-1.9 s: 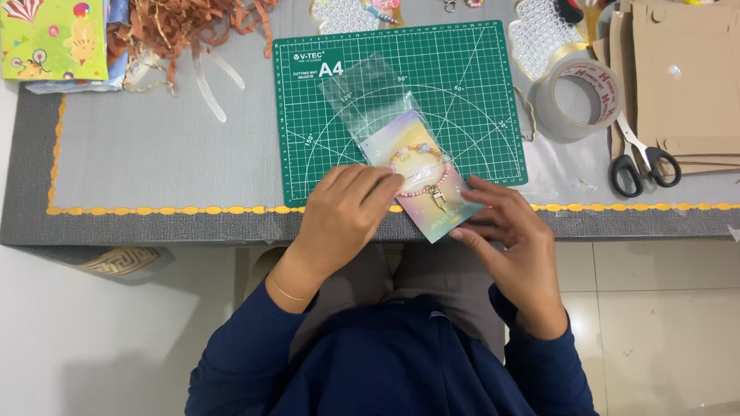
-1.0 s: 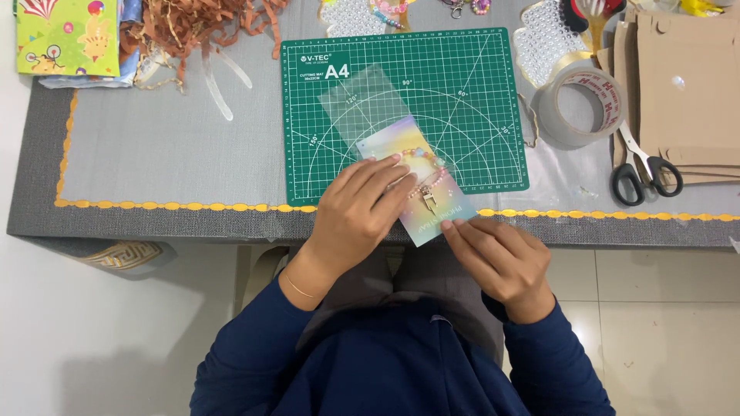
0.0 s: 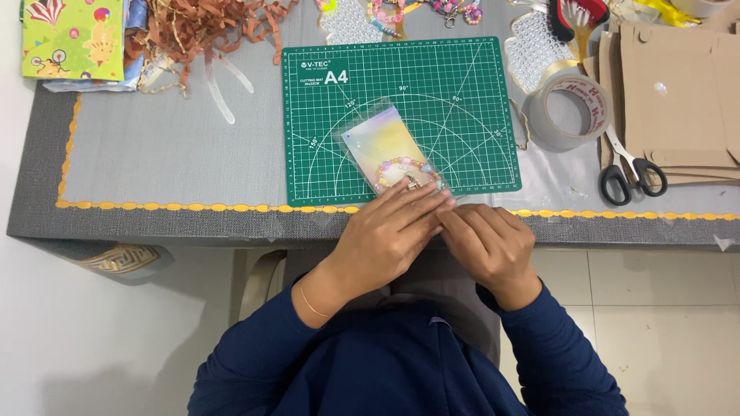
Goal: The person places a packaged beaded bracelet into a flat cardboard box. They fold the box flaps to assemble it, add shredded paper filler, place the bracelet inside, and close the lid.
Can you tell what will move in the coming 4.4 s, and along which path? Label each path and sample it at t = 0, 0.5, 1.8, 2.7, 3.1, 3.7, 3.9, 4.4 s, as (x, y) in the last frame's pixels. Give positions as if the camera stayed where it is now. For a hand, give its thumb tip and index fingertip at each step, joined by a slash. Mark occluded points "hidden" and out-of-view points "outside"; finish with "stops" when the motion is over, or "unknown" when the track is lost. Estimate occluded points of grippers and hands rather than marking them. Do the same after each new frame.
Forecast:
beaded bracelet on pastel card in clear bag: (395, 164) (394, 167) (357, 104) (366, 79) (366, 76) (363, 77) (370, 82) (376, 83)
left hand: (443, 232)/(453, 211) (438, 237)/(447, 222) (333, 97)/(334, 45) (389, 138)/(389, 118) (383, 155)/(380, 138) (366, 142)/(362, 132) (376, 150)/(372, 127) (378, 130)/(381, 110)
right hand: (442, 212)/(441, 213) (446, 202)/(447, 205) (412, 150)/(423, 123) (423, 134)/(419, 126) (421, 132)/(418, 123) (416, 123)/(414, 116) (416, 127)/(413, 125) (419, 120)/(422, 105)

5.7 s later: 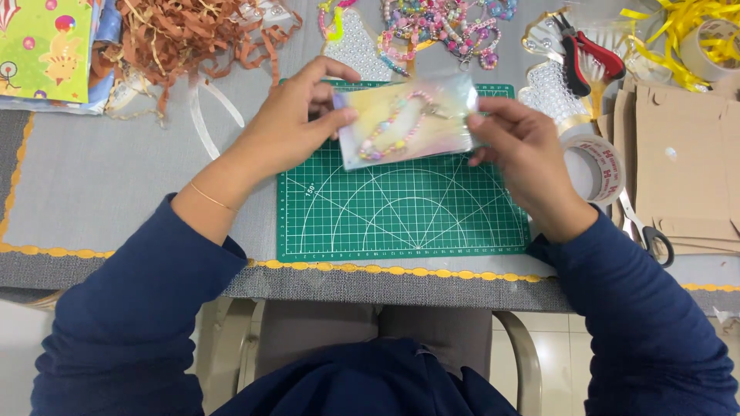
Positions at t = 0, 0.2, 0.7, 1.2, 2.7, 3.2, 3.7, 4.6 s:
beaded bracelet on pastel card in clear bag: (407, 120) (398, 132) (400, 137) (403, 114) (452, 127) (452, 127) (452, 127) (446, 47)
left hand: (354, 115)/(355, 87) (349, 110)/(334, 61) (375, 167)/(390, 119) (384, 138)/(382, 92) outside (619, 385)/(611, 377) (470, 225)/(498, 181) (424, 82)/(432, 37)
right hand: (473, 122)/(473, 108) (454, 141)/(463, 107) (449, 139)/(458, 105) (439, 131)/(450, 87) outside unknown

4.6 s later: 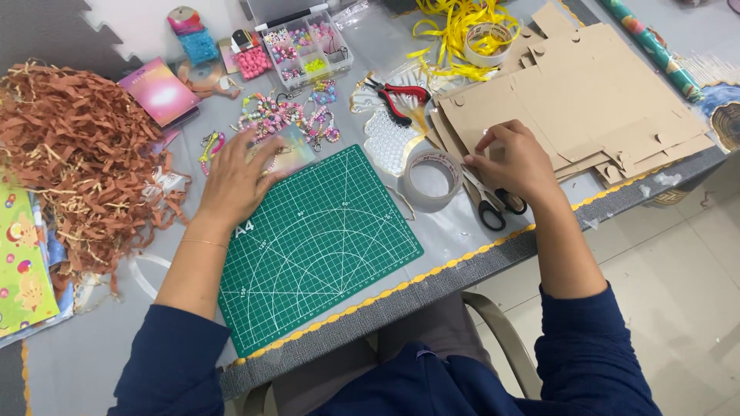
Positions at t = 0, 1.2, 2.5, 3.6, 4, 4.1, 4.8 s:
brown cardboard folding box with white spot: (572, 102) (705, 17) (282, 268) (288, 296) (310, 272) (316, 264) (329, 246)
left hand: (287, 172)/(279, 141) (277, 167)/(246, 123) (304, 377)/(290, 316) (340, 309)/(349, 287) (318, 357)/(311, 306) (293, 367)/(285, 320) (263, 335)/(259, 327)
right hand: (470, 160)/(480, 151) (637, 60)/(628, 50) (407, 300)/(383, 281) (376, 286)/(366, 291) (365, 298)/(352, 296) (358, 301)/(345, 294) (326, 310)/(284, 336)

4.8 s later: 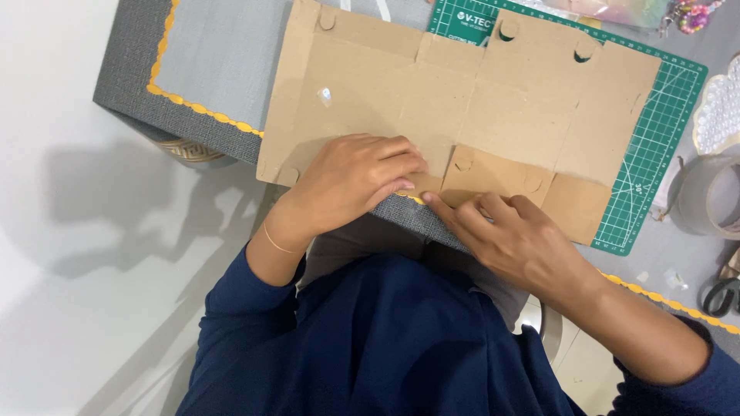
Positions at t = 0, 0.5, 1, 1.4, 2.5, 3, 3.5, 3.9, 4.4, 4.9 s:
brown cardboard folding box with white spot: (457, 121) (454, 115) (455, 111) (449, 110) (450, 115) (472, 60) (497, 81) (516, 98) (507, 87) (501, 81)
left hand: (413, 181)/(415, 171) (346, 188)/(353, 174) (338, 159)/(310, 135) (237, 169)/(280, 139) (280, 99)/(266, 90) outside unknown
right hand: (482, 214)/(426, 199) (440, 198)/(400, 183) (416, 191)/(367, 179) (396, 182)/(322, 171) (644, 78)/(639, 21) (619, 147)/(644, 111) (573, 235)/(621, 207) (538, 258)/(541, 229) (554, 223)/(625, 186) (539, 229)/(525, 192)

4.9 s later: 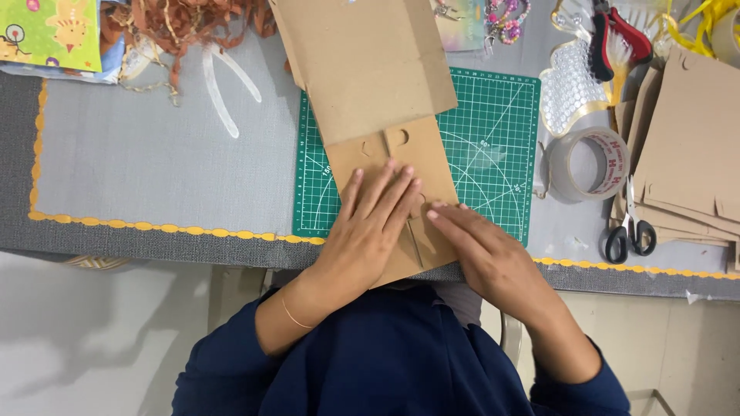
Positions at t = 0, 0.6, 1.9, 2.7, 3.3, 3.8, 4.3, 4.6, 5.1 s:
brown cardboard folding box with white spot: (376, 121) (381, 125) (374, 126) (377, 126) (397, 141) (367, 177) (369, 180) (363, 177) (361, 174)
left hand: (396, 217)/(425, 182) (398, 219)/(418, 185) (392, 220)/(417, 185) (322, 168)/(358, 128) (299, 108)/(312, 117) (374, 273)/(351, 215) (452, 250)/(456, 254) (459, 274)/(458, 280) (461, 269)/(458, 276)
right hand: (451, 237)/(426, 210) (437, 150)/(433, 120) (360, 69)/outside (479, 164)/(469, 103) (501, 222)/(515, 227) (549, 145)/(574, 106) (503, 248)/(514, 243) (480, 249)/(475, 249) (479, 250)/(472, 251)

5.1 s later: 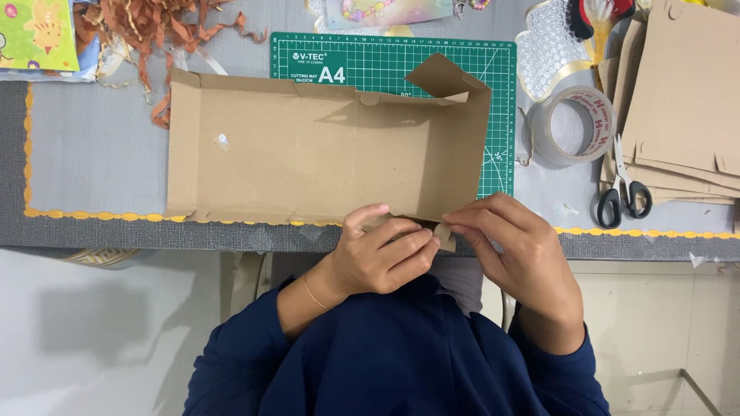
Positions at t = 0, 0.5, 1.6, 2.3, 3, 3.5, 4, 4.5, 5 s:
brown cardboard folding box with white spot: (327, 150) (328, 149) (326, 150) (327, 150) (324, 154) (334, 149) (317, 152) (323, 156) (310, 155)
left hand: (433, 238)/(435, 248) (434, 235)/(434, 242) (432, 225)/(432, 238) (429, 226)/(446, 227) (435, 106)/(433, 92) (423, 82)/(417, 82) (436, 87)/(429, 92) (434, 101)/(430, 105) (440, 117)/(445, 119)
right hand: (453, 220)/(446, 221) (456, 220)/(450, 226) (463, 226)/(450, 228) (439, 206)/(451, 209) (480, 96)/(470, 75) (505, 116)/(512, 117) (487, 116)/(470, 118) (497, 128)/(500, 122) (478, 113)/(472, 101)

